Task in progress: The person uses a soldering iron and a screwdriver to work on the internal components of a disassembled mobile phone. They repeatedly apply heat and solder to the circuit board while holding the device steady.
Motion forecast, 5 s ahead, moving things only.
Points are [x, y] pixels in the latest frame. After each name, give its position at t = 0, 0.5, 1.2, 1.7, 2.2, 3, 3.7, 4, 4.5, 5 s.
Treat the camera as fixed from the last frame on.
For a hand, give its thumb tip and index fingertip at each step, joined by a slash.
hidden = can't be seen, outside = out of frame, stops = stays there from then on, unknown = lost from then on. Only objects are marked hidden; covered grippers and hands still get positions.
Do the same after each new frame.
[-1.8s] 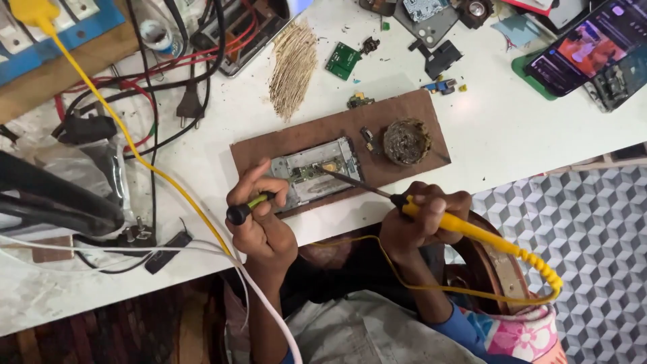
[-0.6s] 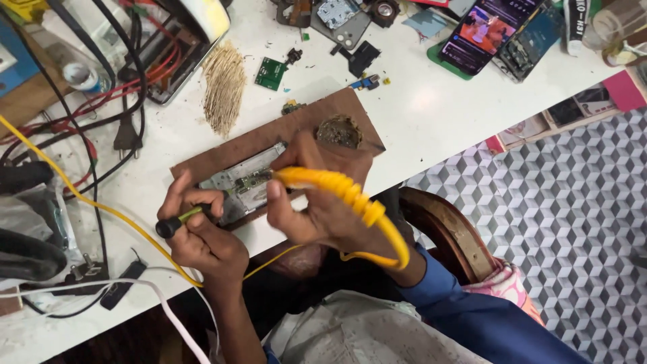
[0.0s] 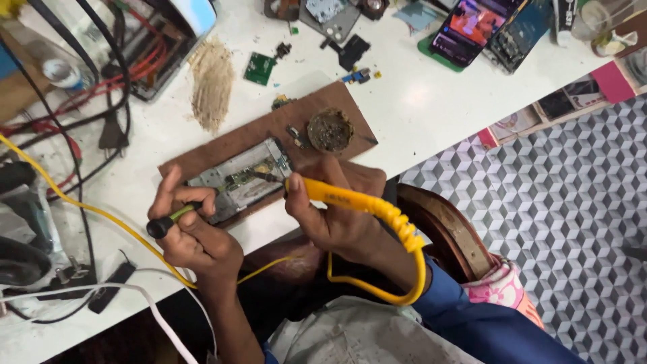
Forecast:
yellow soldering iron: [318, 191] [341, 170] [460, 178] [438, 161] [439, 161] [383, 183] [380, 194] [379, 191] [378, 180] [366, 182]
green and black screwdriver: [179, 214] [193, 216] [190, 227] [192, 224] [193, 221] [190, 221] [191, 223] [196, 222] [191, 216] [189, 212]
left hand: [181, 208]/[171, 171] [197, 208]/[188, 171] [196, 218]/[187, 189] [197, 217]/[187, 179] [197, 214]/[191, 176] [197, 216]/[195, 184] [203, 222]/[192, 207] [204, 220]/[200, 213] [198, 212]/[190, 172] [202, 208]/[186, 181]
right hand: [292, 176]/[305, 183] [322, 158]/[326, 159] [491, 168]/[461, 171] [458, 149]/[441, 155] [462, 148]/[440, 153] [408, 176]/[382, 175] [404, 188]/[387, 185] [403, 178]/[388, 179] [404, 170]/[386, 171] [392, 170]/[372, 170]

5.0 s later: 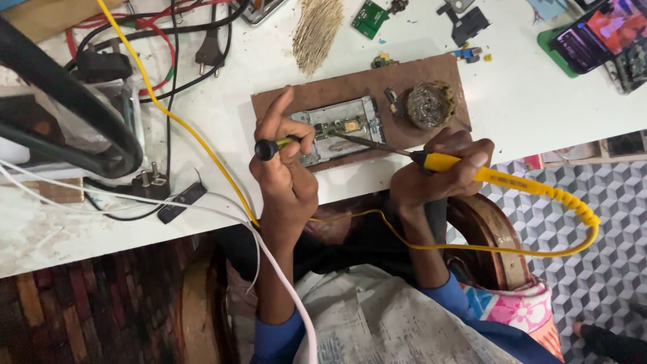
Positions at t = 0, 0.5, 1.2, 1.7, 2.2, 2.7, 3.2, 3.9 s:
yellow soldering iron: [445, 163] [432, 175] [437, 174] [431, 170] [429, 168] [425, 170] [420, 168] [412, 166]
green and black screwdriver: [279, 144] [281, 142] [282, 144] [281, 144] [288, 141] [286, 142] [284, 143] [266, 151]
left hand: [288, 143]/[288, 111] [289, 140]/[285, 122] [289, 139]/[269, 106] [292, 137]/[274, 107] [297, 142]/[296, 90] [295, 148]/[294, 95] [291, 141]/[288, 95] [276, 145]/[270, 103]
right hand: [484, 157]/[452, 153] [464, 174]/[448, 166] [472, 163]/[456, 163] [464, 160]/[450, 161] [463, 155]/[450, 161] [455, 156]/[442, 162] [451, 156]/[435, 162] [393, 137]/[397, 160]

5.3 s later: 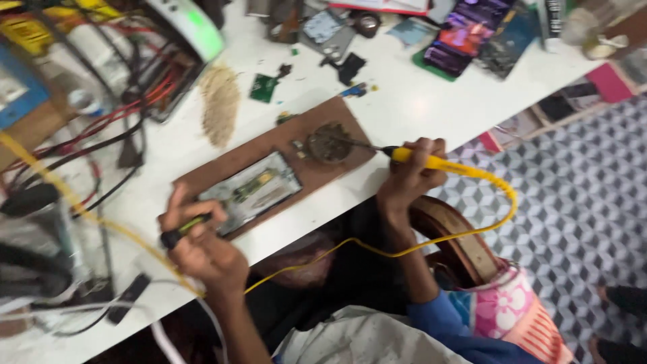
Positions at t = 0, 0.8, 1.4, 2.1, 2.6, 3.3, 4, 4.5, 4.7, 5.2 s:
yellow soldering iron: [410, 157] [397, 191] [366, 216] [367, 190] [375, 190] [380, 171] [368, 182] [358, 169] [335, 152] [308, 143]
green and black screwdriver: [188, 226] [193, 226] [193, 229] [192, 221] [209, 222] [212, 224] [212, 222] [206, 217] [206, 213] [198, 214]
left hand: [190, 220]/[176, 183] [197, 223]/[189, 188] [198, 222]/[192, 190] [195, 218]/[188, 181] [215, 221]/[216, 184] [220, 218]/[223, 195] [222, 215]/[223, 189] [210, 208]/[218, 185] [210, 206]/[216, 181] [203, 209]/[209, 178]
right hand: [430, 142]/[416, 153] [402, 183]/[395, 173] [381, 222]/[371, 205] [379, 180]/[371, 180] [387, 176]/[381, 178] [397, 157]/[383, 165] [381, 167]/[369, 173] [347, 155]/[339, 162] [311, 142]/[317, 155] [274, 155]/[287, 142]

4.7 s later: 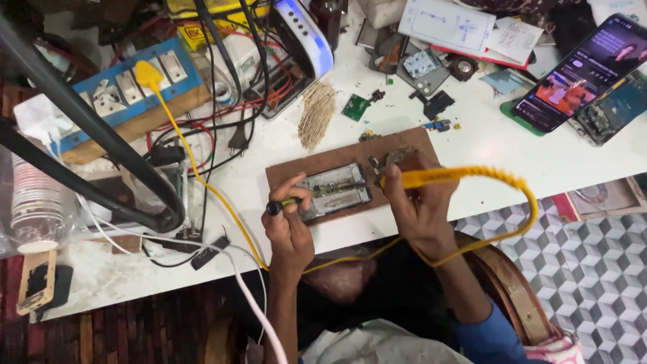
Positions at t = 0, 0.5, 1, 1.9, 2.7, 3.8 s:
yellow soldering iron: [409, 179] [388, 166] [383, 159] [395, 162] [396, 158] [542, 204]
right hand: [391, 166]/[392, 178] [357, 169]/[369, 160] [357, 168]/[370, 167] [370, 161]/[375, 164] [366, 156]/[380, 161] [569, 207]/[536, 194]

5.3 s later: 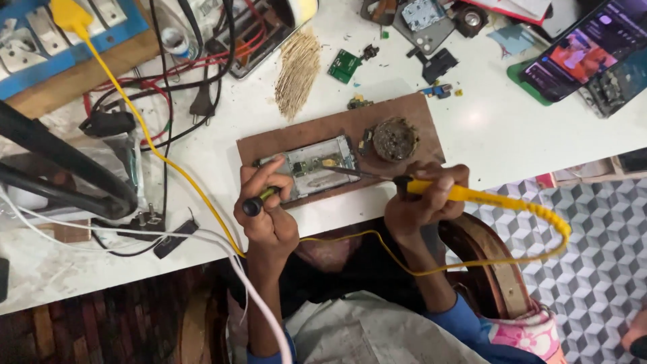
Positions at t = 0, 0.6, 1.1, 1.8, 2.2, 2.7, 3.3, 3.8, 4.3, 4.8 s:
yellow soldering iron: [427, 188] [432, 196] [436, 195] [437, 193] [433, 194] [428, 187] [411, 171] [401, 194] [448, 207] [493, 175]
green and black screwdriver: [266, 196] [269, 196] [270, 192] [265, 192] [265, 192] [270, 191] [274, 197] [255, 196] [241, 197] [253, 196]
left hand: [266, 188]/[268, 170] [274, 187]/[275, 170] [273, 182]/[273, 172] [273, 182]/[265, 161] [272, 187]/[277, 159] [276, 183]/[280, 155] [277, 189]/[285, 170] [260, 194]/[266, 154] [246, 199]/[243, 159] [258, 194]/[262, 155]
right hand: [447, 179]/[430, 177] [455, 184]/[443, 186] [459, 189]/[442, 188] [464, 186]/[447, 181] [459, 187]/[446, 182] [450, 174]/[438, 178] [419, 145]/[403, 165] [387, 173]/[385, 184] [450, 221]/[452, 195] [519, 171]/[499, 169]

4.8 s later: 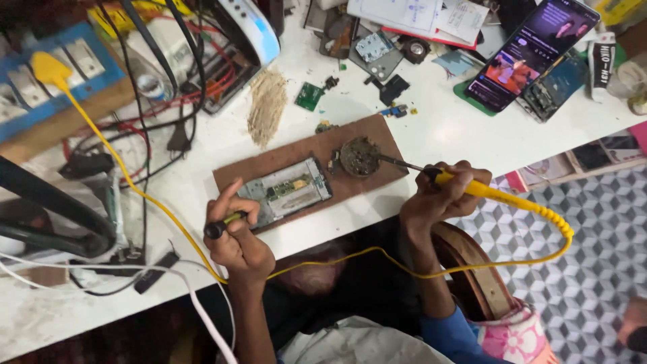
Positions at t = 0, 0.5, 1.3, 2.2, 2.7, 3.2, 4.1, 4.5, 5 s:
yellow soldering iron: [453, 181] [449, 175] [423, 180] [399, 189] [386, 192] [371, 182] [442, 148] [444, 165] [444, 179]
green and black screwdriver: [229, 220] [235, 221] [235, 220] [239, 219] [241, 221] [251, 221] [233, 203] [225, 216] [227, 221]
left hand: [234, 218]/[236, 182] [238, 213]/[242, 182] [238, 216]/[243, 178] [243, 215]/[250, 183] [242, 218]/[225, 219] [248, 215]/[251, 205] [240, 198]/[255, 185] [229, 212]/[238, 188] [233, 215]/[244, 192]
right hand: [474, 174]/[458, 175] [464, 165]/[449, 168] [440, 167]/[422, 173] [410, 177]/[402, 180] [378, 174]/[382, 187] [347, 173]/[358, 180] [464, 143]/[439, 143] [468, 155]/[444, 162] [466, 167]/[444, 175]

